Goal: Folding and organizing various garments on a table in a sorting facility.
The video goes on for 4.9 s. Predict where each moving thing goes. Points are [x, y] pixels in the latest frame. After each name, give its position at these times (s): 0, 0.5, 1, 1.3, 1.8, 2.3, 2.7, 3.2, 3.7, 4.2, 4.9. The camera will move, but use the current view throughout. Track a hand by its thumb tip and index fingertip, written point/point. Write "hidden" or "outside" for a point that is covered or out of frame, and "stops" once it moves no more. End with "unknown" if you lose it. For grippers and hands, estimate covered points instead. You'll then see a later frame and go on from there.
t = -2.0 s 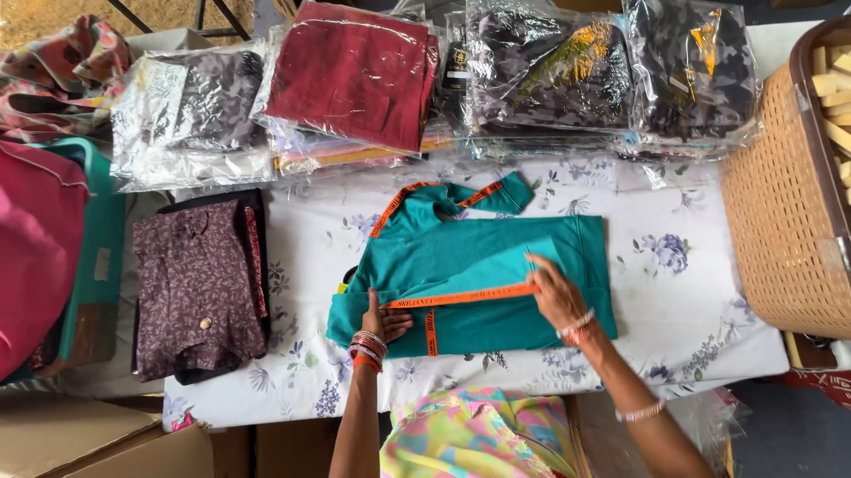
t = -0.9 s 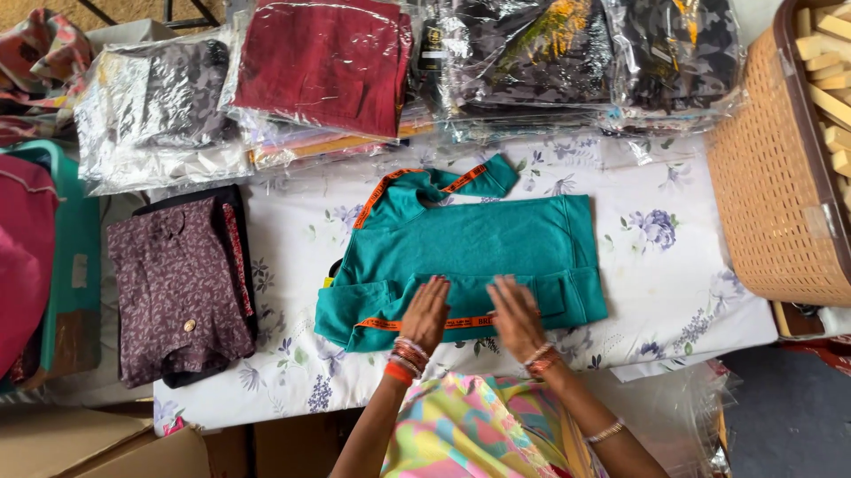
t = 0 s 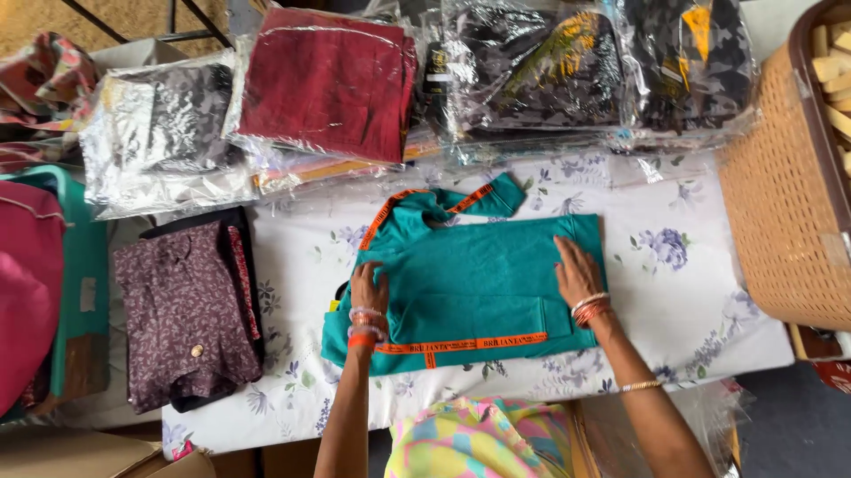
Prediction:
teal hoodie with orange stripes: [465, 289] [467, 293] [472, 311] [466, 312] stops
left hand: [384, 276]/[380, 264] [381, 247]/[366, 232] [362, 305]/[364, 297] [360, 313]/[369, 305] [347, 287]/[342, 273] [356, 285]/[340, 282] [356, 284]/[339, 280] [362, 290]/[365, 269] [387, 332]/[392, 317] [390, 304]/[387, 304] [485, 320]/[472, 284]
right hand: [557, 263]/[557, 234] [558, 233]/[557, 219] [580, 292]/[578, 282] [575, 297]/[574, 290] [590, 299]/[584, 277] [482, 239]/[449, 215] [474, 271]/[485, 273] [501, 378]/[515, 376] [547, 426]/[538, 413] [566, 288]/[565, 281] [493, 305]/[493, 274]

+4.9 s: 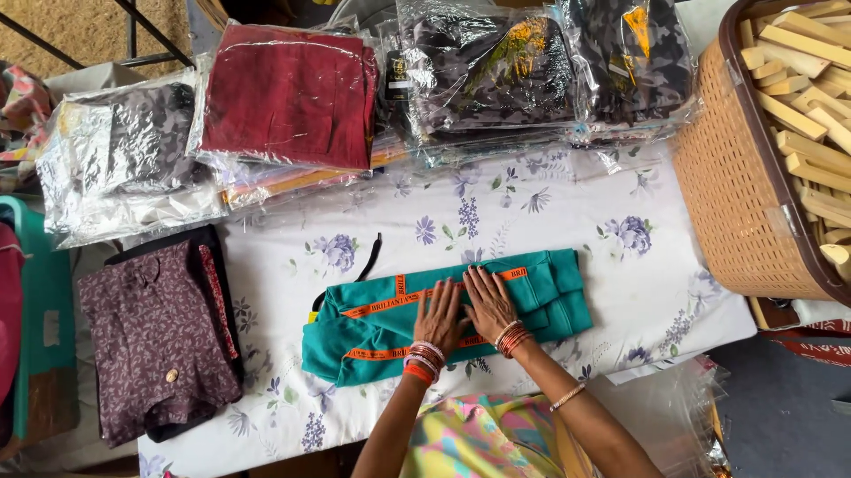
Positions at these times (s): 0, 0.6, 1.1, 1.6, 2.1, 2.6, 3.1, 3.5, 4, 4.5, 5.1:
teal hoodie with orange stripes: [447, 315] [436, 313] [437, 311] [440, 315] [444, 313] [453, 310] [414, 323] [413, 317] stops
left hand: [464, 316]/[449, 282] [367, 295]/[341, 275] [419, 309]/[391, 287] [431, 315]/[412, 292] [442, 316]/[445, 300] [488, 319]/[503, 317] [398, 395]/[410, 387] [410, 367]/[411, 355] [421, 302]/[394, 274] [384, 292]/[366, 278] [377, 291]/[373, 275]
right hand: [471, 301]/[469, 270] [529, 266]/[551, 237] [529, 278]/[579, 265] [532, 288]/[577, 271] [547, 285]/[552, 273] [498, 289]/[504, 261] [387, 331]/[398, 285] [429, 311]/[423, 289] [461, 302]/[473, 265] [480, 263]/[475, 250] [460, 271]/[466, 255]

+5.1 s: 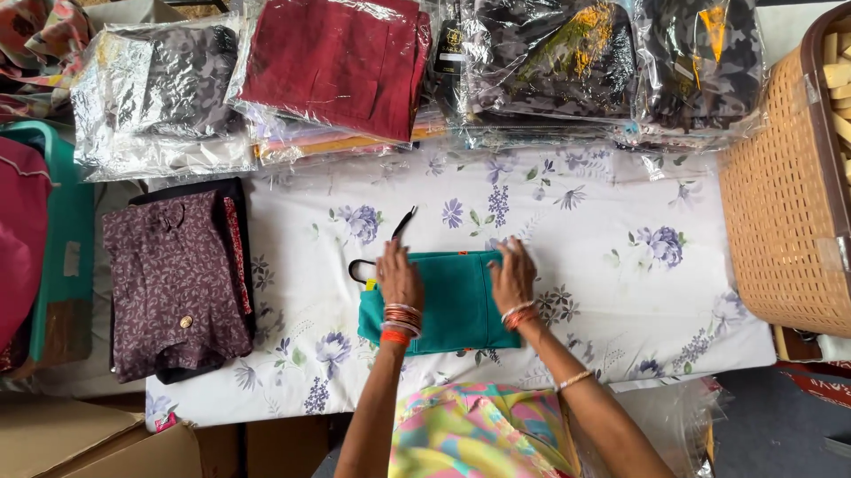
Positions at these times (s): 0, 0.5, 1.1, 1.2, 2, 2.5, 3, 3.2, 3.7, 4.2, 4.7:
teal hoodie with orange stripes: [443, 301] [439, 304] [440, 307] [420, 311] [470, 301] stops
left hand: [404, 268]/[402, 252] [420, 288]/[411, 264] [408, 327]/[436, 339] [402, 325]/[433, 330] [366, 284]/[399, 274] [434, 302]/[421, 277] [449, 309]/[444, 288] [376, 290]/[345, 292] [424, 274]/[418, 261] [472, 320]/[466, 291] [447, 314]/[436, 280]
right hand: [491, 261]/[500, 245] [489, 321]/[505, 287] [477, 319]/[486, 305] [473, 352]/[473, 332] [542, 324]/[523, 327] [480, 317]/[487, 282] [521, 284]/[541, 260] [525, 282]/[543, 258] [524, 284]/[540, 257] [510, 290]/[530, 260] [497, 314]/[511, 278]

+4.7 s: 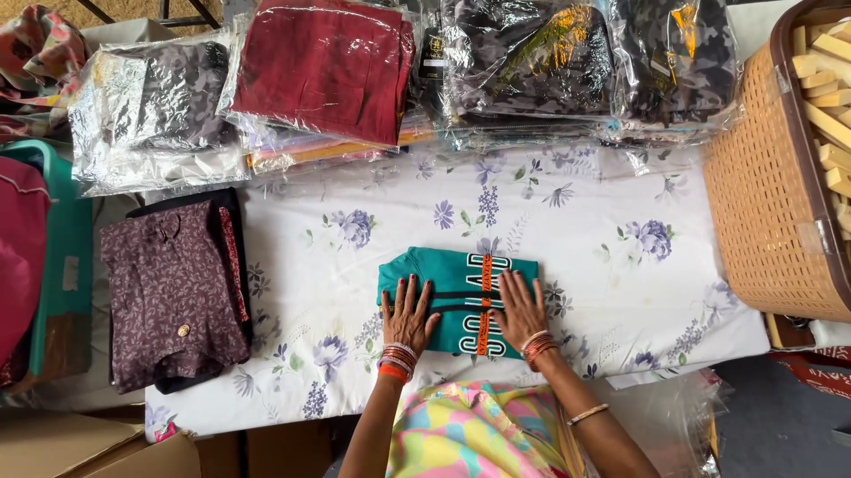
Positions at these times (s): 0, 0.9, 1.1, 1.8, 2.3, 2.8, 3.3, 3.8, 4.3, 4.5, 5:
teal hoodie with orange stripes: [459, 301] [466, 301] [484, 308] [366, 341] [166, 316] [162, 294] [163, 283] stops
peach shirt with dark piping: outside outside outside outside outside outside outside outside outside outside [43, 436]
left hand: [439, 312]/[427, 279] [484, 335]/[508, 343] [479, 324]/[506, 327] [299, 356]/[329, 336] [154, 379]/[172, 351] [227, 407]/[248, 387] outside outside unknown
right hand: [488, 310]/[500, 274] [516, 307]/[522, 282] [530, 321]/[540, 294] [413, 309]/[408, 284] [169, 257]/[144, 247] [200, 257]/[179, 234] [296, 313]/[286, 285] [307, 327]/[298, 303] [315, 339]/[302, 318] [316, 339]/[303, 318] [348, 340]/[347, 316]

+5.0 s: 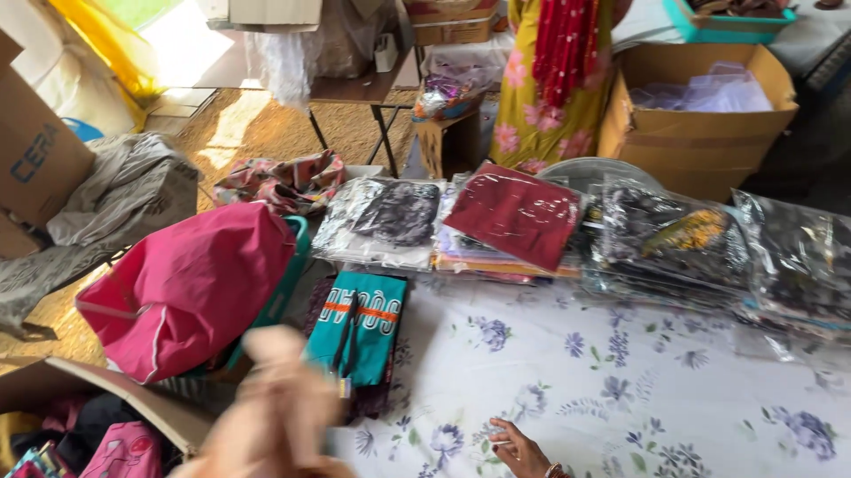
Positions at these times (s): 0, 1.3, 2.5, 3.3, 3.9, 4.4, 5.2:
peach shirt with dark piping: [273, 418] [626, 394] [683, 424] outside [673, 438] [614, 427] [599, 440]
left hand: [322, 429]/[317, 389] [622, 277]/[620, 250] [611, 407]/[626, 354] [817, 304]/[832, 279] [586, 307]/[605, 291] [483, 380]/[486, 362] outside/[512, 473]
right hand: [495, 445]/[494, 421] outside outside/[844, 444] outside outside outside [748, 417]/[760, 408]

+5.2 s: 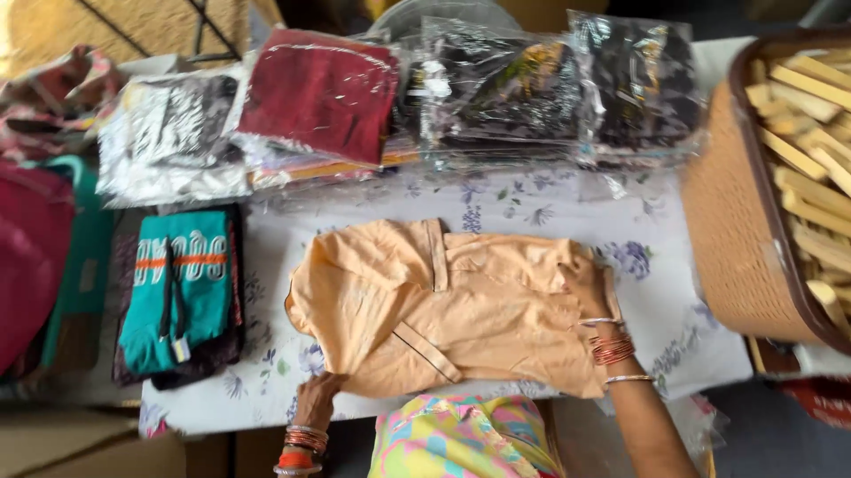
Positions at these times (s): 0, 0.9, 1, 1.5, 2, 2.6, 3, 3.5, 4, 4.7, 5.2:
peach shirt with dark piping: [445, 312] [448, 292] [451, 293] [442, 310] [446, 311] [450, 311] [444, 306] [442, 296] [430, 279] [443, 271] [444, 285]
left hand: [335, 385]/[347, 371] [358, 353]/[358, 345] [364, 360]/[363, 348] [308, 389]/[307, 385] [311, 364]/[311, 346] [328, 252]/[327, 236] [371, 254]/[361, 220] [317, 200]/[314, 198] [334, 209]/[312, 188] [407, 311]/[401, 290] unknown
right hand: [559, 265]/[571, 254] [545, 364]/[555, 360] [558, 360]/[565, 360] [592, 369]/[594, 375] [583, 248]/[599, 243] [618, 261]/[621, 255] [541, 222]/[535, 197] [534, 209]/[536, 205] [527, 205]/[540, 185] [571, 281]/[586, 276] [607, 255]/[620, 247]

